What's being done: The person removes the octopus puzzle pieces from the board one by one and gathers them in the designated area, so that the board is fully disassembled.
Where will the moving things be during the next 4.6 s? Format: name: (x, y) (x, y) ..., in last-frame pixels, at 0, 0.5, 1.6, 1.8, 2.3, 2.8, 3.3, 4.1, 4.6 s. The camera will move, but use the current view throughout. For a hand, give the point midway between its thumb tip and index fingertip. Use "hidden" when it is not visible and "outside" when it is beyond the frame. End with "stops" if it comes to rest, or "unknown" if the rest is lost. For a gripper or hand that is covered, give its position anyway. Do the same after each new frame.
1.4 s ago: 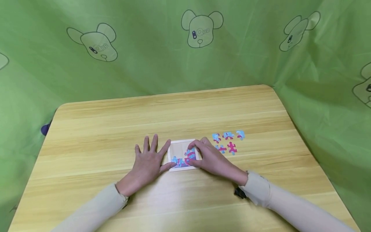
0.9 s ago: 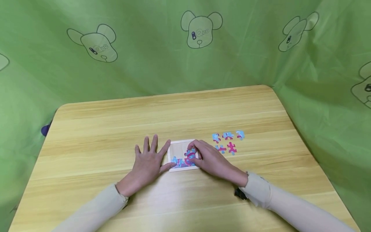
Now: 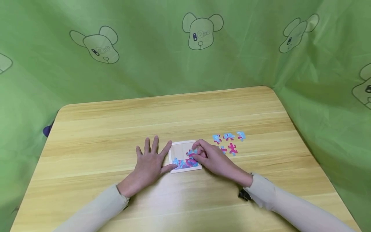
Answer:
blue puzzle piece with pink arc: (192, 153) (198, 152) (228, 149) (235, 148) (244, 147) stops
right hand: (201, 153) (208, 152) (238, 146) (246, 145) (255, 144) (256, 144) (255, 146) (253, 143) (237, 145)

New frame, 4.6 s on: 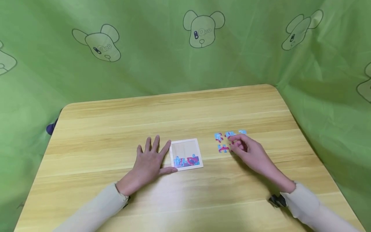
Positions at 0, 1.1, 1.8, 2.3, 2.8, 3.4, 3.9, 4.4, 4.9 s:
blue and purple corner puzzle piece: (178, 162) (178, 162) (178, 162) (178, 163) (178, 163) (186, 161) (204, 162) (222, 164) (225, 162)
right hand: (238, 143) (198, 154) (189, 158) (189, 159) (188, 158) (197, 155) (215, 158) (231, 158) (235, 158)

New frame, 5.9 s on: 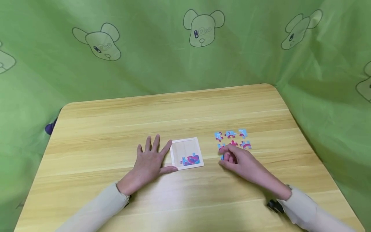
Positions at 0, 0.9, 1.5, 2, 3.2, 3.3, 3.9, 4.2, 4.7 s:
blue, pink and purple edge puzzle piece: (187, 161) (187, 161) (186, 162) (186, 162) (187, 160) (188, 160) (210, 155) (223, 154) (238, 159)
right hand: (227, 157) (199, 156) (199, 160) (198, 160) (199, 157) (201, 157) (222, 154) (234, 153) (250, 156)

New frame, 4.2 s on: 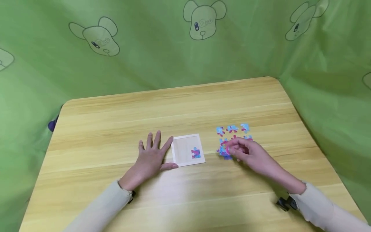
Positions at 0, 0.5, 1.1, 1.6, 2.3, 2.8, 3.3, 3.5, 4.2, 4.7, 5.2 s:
blue, pink and purple edge puzzle piece: (224, 150) (240, 154) stops
right hand: (236, 148) (252, 151) (252, 150) (249, 153) (250, 154) (243, 151) (218, 151) (211, 153) (205, 153) (206, 153) (209, 151)

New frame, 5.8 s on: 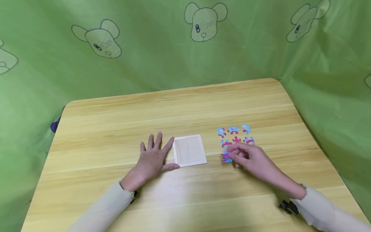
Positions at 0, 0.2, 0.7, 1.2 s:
pink and blue corner puzzle piece: (227, 157) (236, 158) (253, 155) hidden
right hand: (236, 154) (245, 154) (263, 150) unknown

